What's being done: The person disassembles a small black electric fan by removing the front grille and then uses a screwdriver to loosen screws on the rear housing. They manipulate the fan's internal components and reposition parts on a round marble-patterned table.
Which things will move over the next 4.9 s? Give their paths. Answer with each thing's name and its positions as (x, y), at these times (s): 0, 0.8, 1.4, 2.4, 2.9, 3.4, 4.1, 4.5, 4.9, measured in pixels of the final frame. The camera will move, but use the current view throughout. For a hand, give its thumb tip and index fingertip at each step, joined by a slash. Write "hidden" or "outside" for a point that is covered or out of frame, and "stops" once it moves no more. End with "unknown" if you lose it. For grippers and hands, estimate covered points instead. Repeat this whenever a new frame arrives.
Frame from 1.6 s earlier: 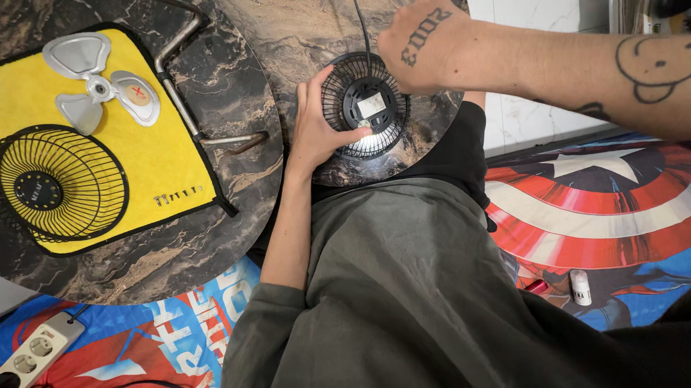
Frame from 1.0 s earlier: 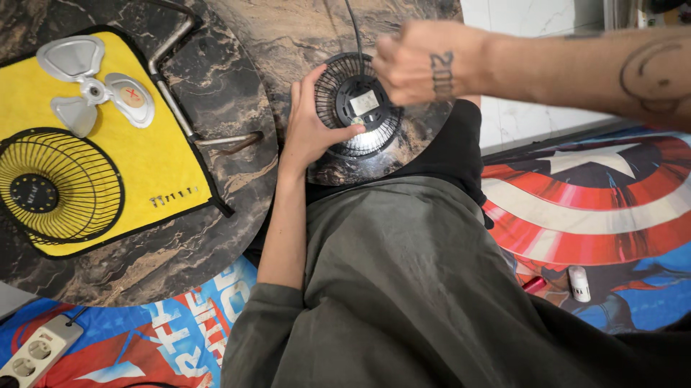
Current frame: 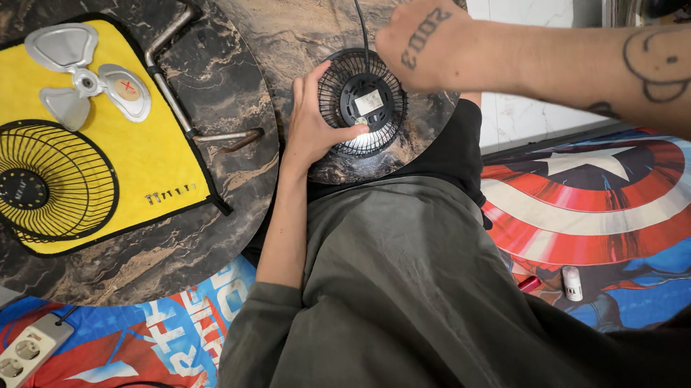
right hand: (413, 67)/(411, 52) (404, 72)/(419, 58) (402, 73)/(423, 65) (396, 64)/(419, 55) (415, 74)/(415, 55) (395, 64)/(394, 53) (408, 80)/(405, 68) (393, 68)/(399, 60) (408, 67)/(417, 62)

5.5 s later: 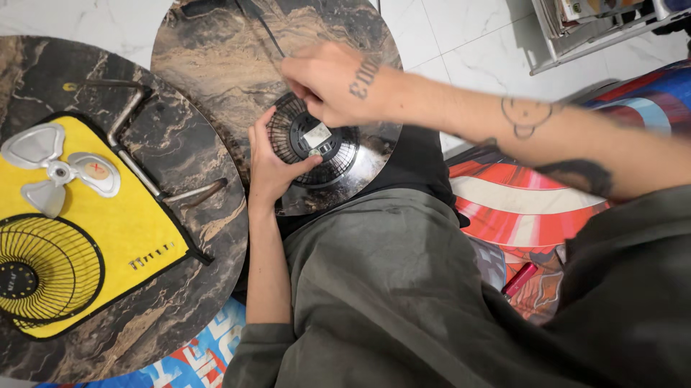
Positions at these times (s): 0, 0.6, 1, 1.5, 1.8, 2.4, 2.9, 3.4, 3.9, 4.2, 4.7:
red-capped black screwdriver: hidden (313, 92) (323, 93) (335, 96) (338, 91) (336, 103) (346, 99) (349, 97) (340, 92) (338, 92) (349, 97)
right hand: (309, 99)/(309, 91) (308, 105)/(309, 92) (315, 105)/(323, 90) (327, 104)/(327, 98) (336, 104)/(324, 102) (320, 113)/(325, 102) (326, 110)/(337, 102) (334, 107)/(335, 98) (331, 101)/(327, 97) (321, 103)/(327, 97) (322, 111)/(334, 93)

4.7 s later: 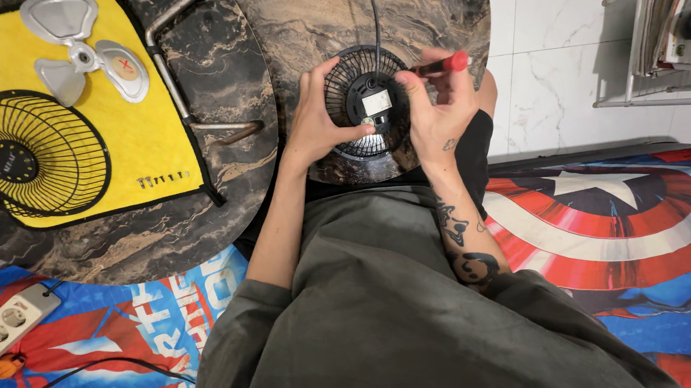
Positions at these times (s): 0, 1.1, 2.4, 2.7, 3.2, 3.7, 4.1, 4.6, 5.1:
black fan rear grille with motor and cord: (369, 100) (370, 102) (370, 99) (369, 98) (370, 100) (369, 92) (370, 97) (359, 102) (339, 78)
red-capped black screwdriver: (434, 68) (440, 68) (429, 57) (436, 55) (434, 68) (446, 65) (496, 90) (461, 92) (403, 134)
left hand: (371, 132)/(334, 58) (373, 133)/(335, 60) (372, 128)/(334, 57) (372, 129)/(335, 57) (371, 131)/(334, 59) (371, 124)/(330, 51) (373, 133)/(336, 59) (341, 103)/(316, 67) (347, 107)/(316, 87)
right hand: (398, 73)/(419, 58) (408, 75)/(421, 69) (409, 65)/(416, 55) (410, 60)/(413, 56) (409, 67)/(423, 65) (428, 77)/(426, 76) (486, 90)/(486, 84) (456, 108)/(447, 102) (407, 141)/(404, 123)

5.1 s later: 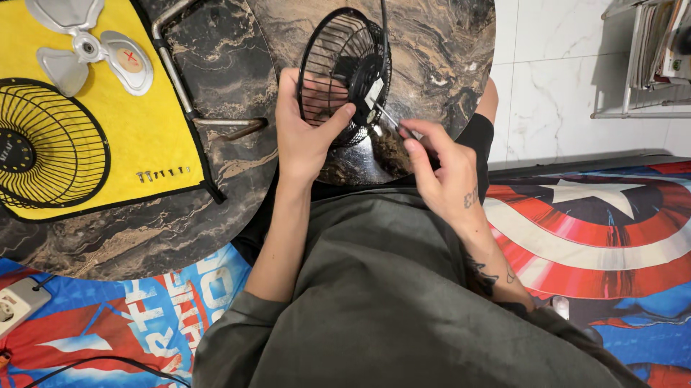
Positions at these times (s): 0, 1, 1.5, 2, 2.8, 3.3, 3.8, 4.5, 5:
black fan rear grille with motor and cord: (345, 78) (349, 86) (348, 95) (349, 95) (346, 98) (349, 89) (352, 84) (359, 89) (356, 90)
red-capped black screwdriver: (408, 135) (398, 134) (393, 131) (392, 133) (396, 137) (405, 136) (409, 138) (405, 144) (402, 153)
left hand: (352, 107)/(322, 86) (343, 110)/(316, 87) (335, 98)/(333, 91) (338, 102)/(336, 106) (337, 107)/(296, 62) (347, 108)/(308, 59) (355, 115)/(317, 58) (362, 123)/(357, 109) (337, 99)/(350, 78)
right hand: (412, 142)/(409, 123) (392, 139)/(394, 122) (386, 136)/(395, 121) (390, 137)/(396, 125) (390, 140)/(396, 125) (398, 138)/(404, 124) (404, 144)/(410, 135) (412, 147)/(398, 163) (408, 150)/(391, 168)

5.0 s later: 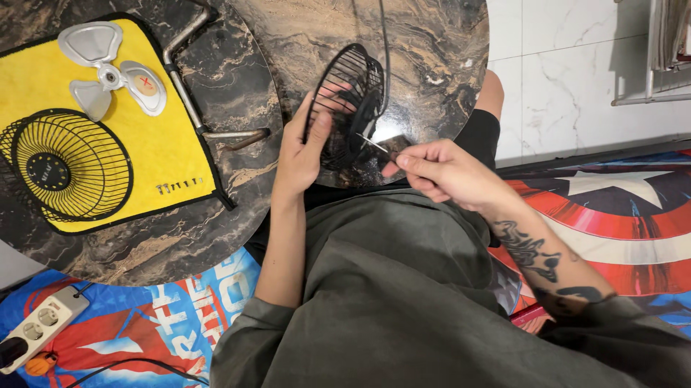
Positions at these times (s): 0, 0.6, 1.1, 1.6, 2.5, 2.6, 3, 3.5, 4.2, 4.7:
red-capped black screwdriver: (397, 160) (407, 168) (403, 162) (403, 157) (401, 163) (406, 166) (402, 165) (403, 164) (413, 166) (402, 167)
left hand: (328, 112)/(341, 91) (351, 124)/(362, 113) (348, 124)/(352, 106) (349, 123)/(353, 107) (350, 124)/(358, 113) (350, 126)/(358, 118) (342, 124)/(352, 122) (349, 131)/(359, 127) (358, 132)/(363, 124) (348, 127)/(356, 118)
right hand: (403, 157)/(389, 175) (406, 158)/(404, 183) (400, 158)/(406, 183) (399, 162)/(407, 165) (408, 156)/(383, 168) (408, 155)/(385, 177) (406, 153)/(409, 178) (403, 161)/(406, 182) (412, 165)/(390, 162) (405, 153)/(404, 180)

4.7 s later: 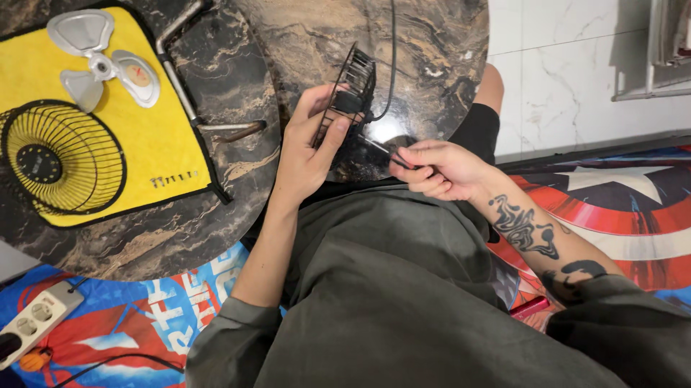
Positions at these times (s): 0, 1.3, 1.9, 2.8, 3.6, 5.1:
black fan rear grille with motor and cord: (349, 95) (346, 94) (339, 85) (346, 76) (342, 58) (345, 65)
red-capped black screwdriver: (402, 161) (404, 160) (396, 144) (404, 134) (398, 123) (407, 135)
left hand: (346, 119)/(355, 110) (345, 118)/(351, 115) (336, 108)/(341, 93) (345, 91)/(350, 91) (340, 78)/(343, 70) (342, 86)/(348, 86)
right hand: (404, 147)/(404, 174) (408, 150)/(387, 172) (399, 154)/(401, 140) (403, 133)/(402, 129) (400, 117)/(398, 141) (405, 129)/(389, 141)

